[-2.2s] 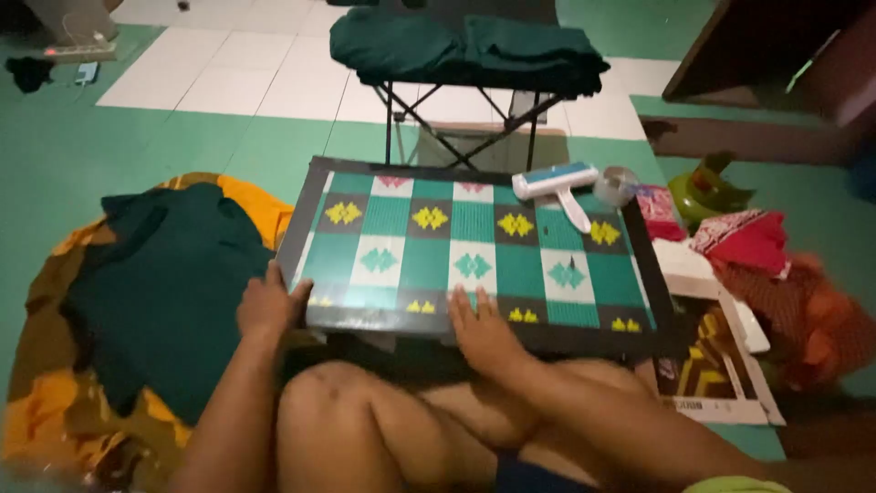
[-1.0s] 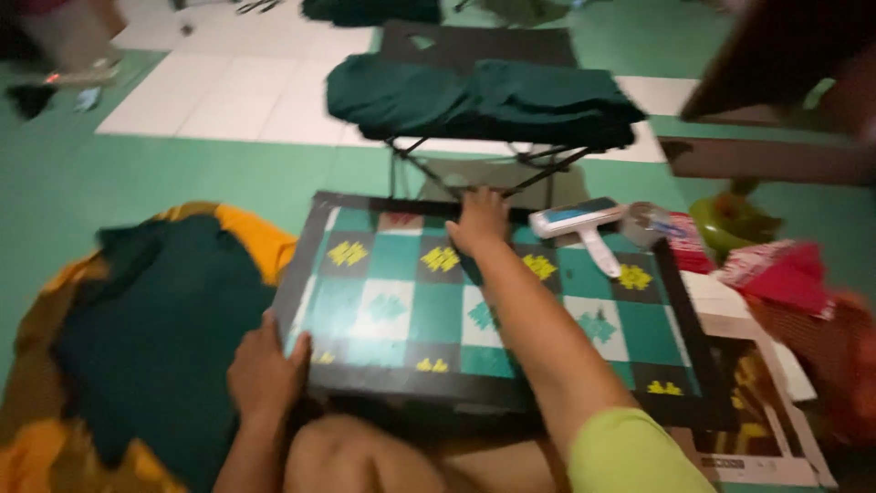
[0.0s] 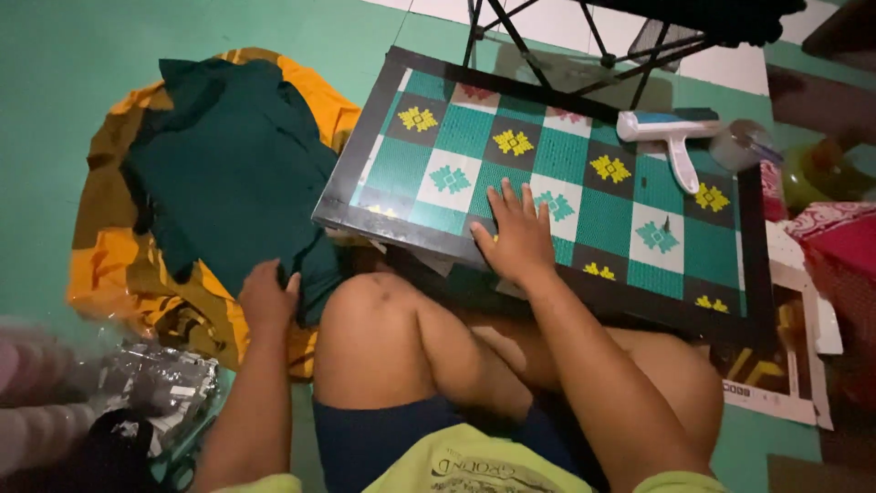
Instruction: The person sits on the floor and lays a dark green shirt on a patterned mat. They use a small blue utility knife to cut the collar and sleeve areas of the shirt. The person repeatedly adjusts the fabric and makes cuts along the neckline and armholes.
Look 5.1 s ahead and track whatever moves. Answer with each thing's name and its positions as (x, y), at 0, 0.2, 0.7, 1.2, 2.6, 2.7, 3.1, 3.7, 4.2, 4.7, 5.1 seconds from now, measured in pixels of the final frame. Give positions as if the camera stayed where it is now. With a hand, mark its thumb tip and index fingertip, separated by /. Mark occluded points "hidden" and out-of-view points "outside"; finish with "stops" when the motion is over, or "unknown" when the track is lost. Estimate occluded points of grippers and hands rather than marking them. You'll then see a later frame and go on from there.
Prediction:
dark green T-shirt: (233, 171) (231, 173) (233, 176) (234, 176) (233, 180) (237, 181) (344, 168) (407, 202) (502, 249) (531, 255) (583, 223)
left hand: (297, 276)/(278, 263) (300, 273)/(292, 262) (227, 287)/(228, 292) (247, 285)/(255, 307) (222, 279)/(217, 271) (227, 216)/(228, 216) (346, 169)/(341, 166) (427, 228)/(396, 179) (445, 242)/(446, 222) (342, 195)/(348, 174) (384, 167)/(383, 134)
right hand: (474, 224)/(490, 191) (475, 225)/(492, 192) (477, 223)/(494, 189) (476, 219)/(492, 186) (478, 219)/(493, 186) (478, 220)/(491, 189) (385, 239)/(386, 170) (472, 185)/(449, 177) (701, 214)/(619, 215) (789, 277)/(814, 233) outside

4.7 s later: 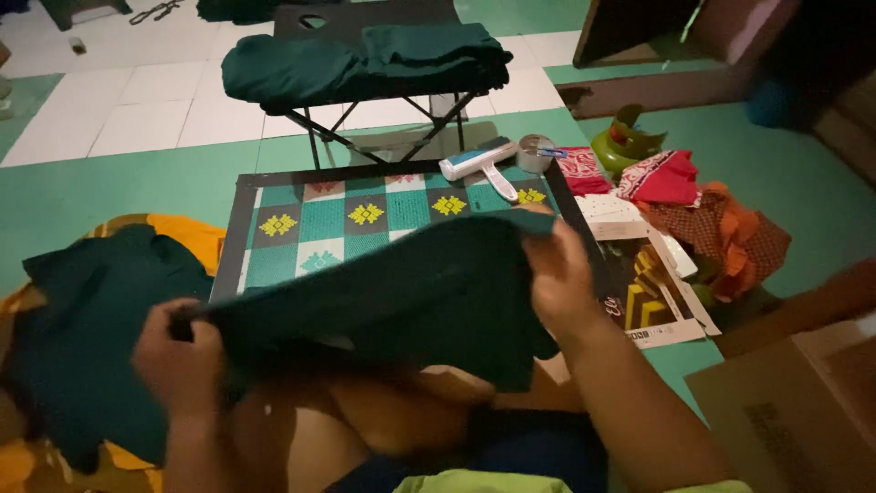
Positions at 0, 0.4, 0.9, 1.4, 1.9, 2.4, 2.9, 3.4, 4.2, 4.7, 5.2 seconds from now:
dark green T-shirt: (383, 304) (407, 261) (393, 139) (394, 249) (386, 267) (384, 266) (406, 268) (393, 262) (380, 264) (386, 268) (395, 271)
left hand: (197, 322)/(197, 302) (216, 286)/(206, 261) (149, 88)/(154, 78) (242, 346)/(245, 322) (238, 368)/(242, 344) (265, 357)/(257, 330) (325, 226)/(303, 210) (317, 230)/(292, 216) (292, 211)/(289, 215) (281, 200)/(279, 213) (281, 212)/(280, 216)
right hand: (527, 247)/(522, 213) (610, 166)/(610, 153) (616, 54)/(610, 60) (571, 272)/(541, 263) (529, 273)/(541, 256) (546, 241)/(550, 242) (577, 204)/(585, 207) (428, 193)/(428, 194) (425, 199)/(431, 186) (470, 196)/(473, 191) (487, 191)/(493, 188)

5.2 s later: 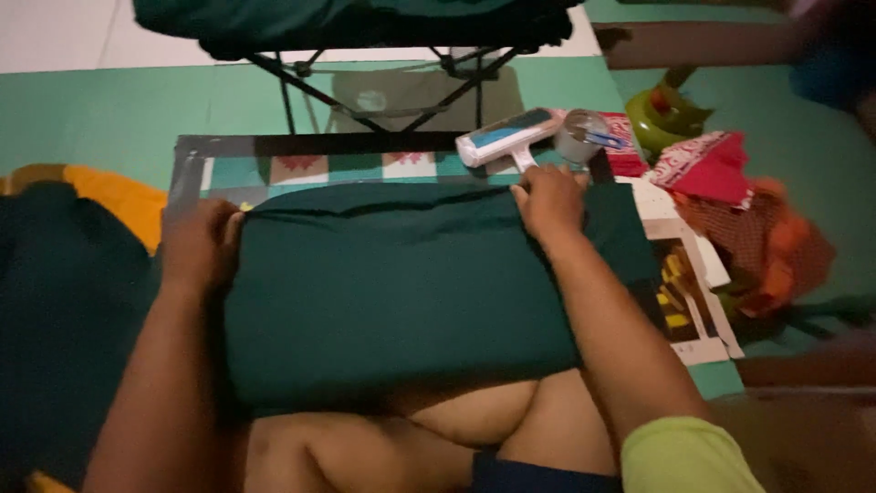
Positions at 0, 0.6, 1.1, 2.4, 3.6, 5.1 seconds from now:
dark green T-shirt: (397, 294) (412, 297) (411, 286) (401, 282) (391, 283) (378, 286)
small blue cutting tool: (605, 140) (605, 140) (605, 140) (416, 177) (416, 165) (368, 159)
left hand: (242, 217)/(239, 218) (237, 223)/(232, 223) (345, 218)/(335, 204) (332, 196)/(326, 190) (303, 180)/(311, 169) (320, 194)/(323, 169)
right hand: (518, 187)/(525, 184) (584, 211)/(599, 186) (454, 206)/(451, 197) (392, 187)/(418, 178) (409, 167)/(410, 172) (350, 169)/(350, 173)

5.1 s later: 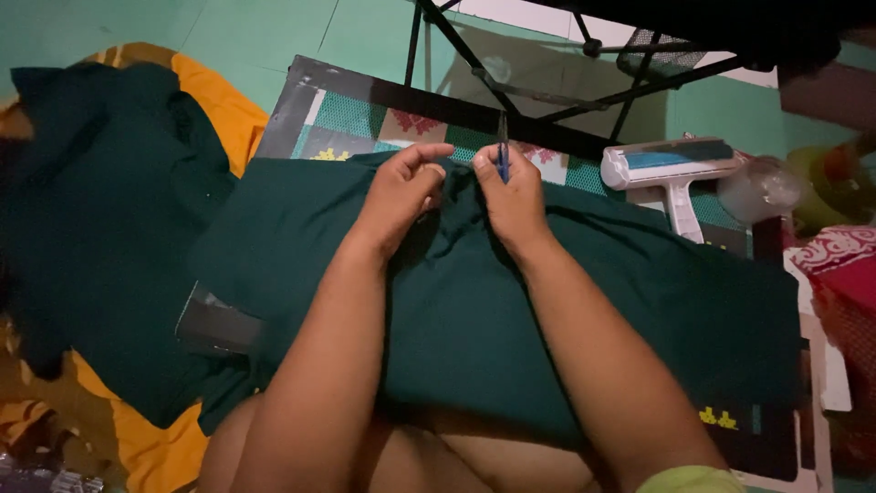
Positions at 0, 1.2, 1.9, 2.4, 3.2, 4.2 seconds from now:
small blue cutting tool: (502, 151) (510, 151) (489, 173) (493, 172) (494, 162) (544, 140)
left hand: (437, 177)/(449, 148) (440, 175)/(450, 149) (433, 168)/(444, 148) (450, 168)/(453, 171) (439, 161)/(438, 148) (443, 166)/(446, 155)
right hand: (477, 156)/(476, 162) (488, 152)/(487, 155) (462, 176)/(463, 168) (469, 167)/(467, 170) (470, 163)/(477, 145) (519, 136)/(520, 144)

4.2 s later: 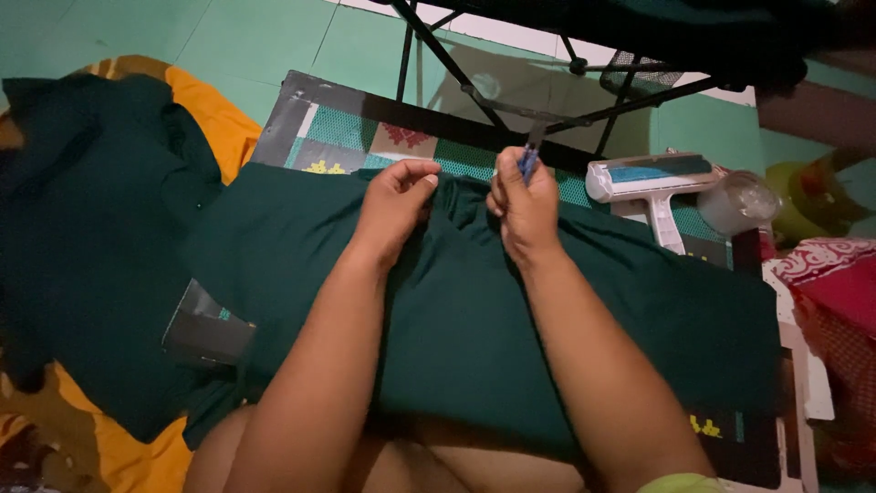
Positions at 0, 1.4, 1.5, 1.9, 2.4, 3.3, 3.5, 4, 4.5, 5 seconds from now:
dark green T-shirt: (454, 304) (467, 318) (468, 315) (461, 319) (460, 314) (480, 319) (480, 319) (472, 313) (479, 318) (477, 321)
small blue cutting tool: (530, 155) (477, 176) (477, 181) (476, 183) (482, 190) (760, 206) (768, 205) (761, 224) stops
left hand: (432, 179)/(436, 168) (431, 210)/(415, 205) (433, 209)/(419, 216) (406, 205)/(409, 198) (406, 197)/(410, 192) (457, 239)/(431, 188) (445, 241)/(435, 187) (452, 270)/(454, 257) (446, 235)/(425, 207) (442, 279)/(455, 262)
right hand: (506, 151)/(507, 158) (463, 175)/(460, 184) (463, 178)/(458, 189) (461, 180)/(458, 193) (457, 191)/(456, 208) (753, 203)/(770, 210) (738, 199)/(770, 194) (524, 239)/(542, 243) (571, 252)/(576, 251) (569, 284)/(563, 251)

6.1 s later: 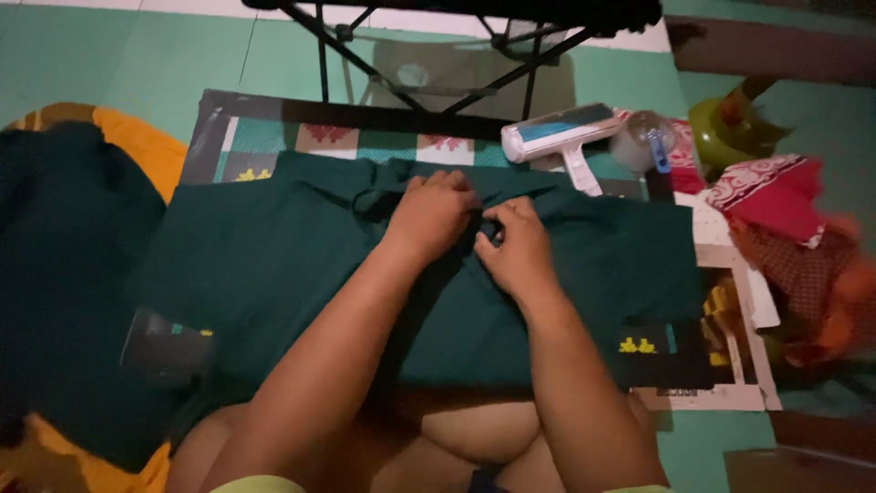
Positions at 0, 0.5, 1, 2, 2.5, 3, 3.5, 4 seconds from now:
left hand: (465, 210)/(467, 206) (472, 185)/(482, 169) (463, 178)/(479, 163) (465, 187)/(477, 168) (466, 186)/(476, 175) (464, 188)/(476, 172) (470, 187)/(475, 173) (481, 209)/(480, 201)
right hand: (480, 236)/(486, 216) (501, 218)/(496, 189) (497, 217)/(495, 202) (497, 199)/(492, 200) (496, 195)/(494, 194) (476, 205)/(475, 203) (492, 199)/(486, 199) (491, 197)/(489, 201)

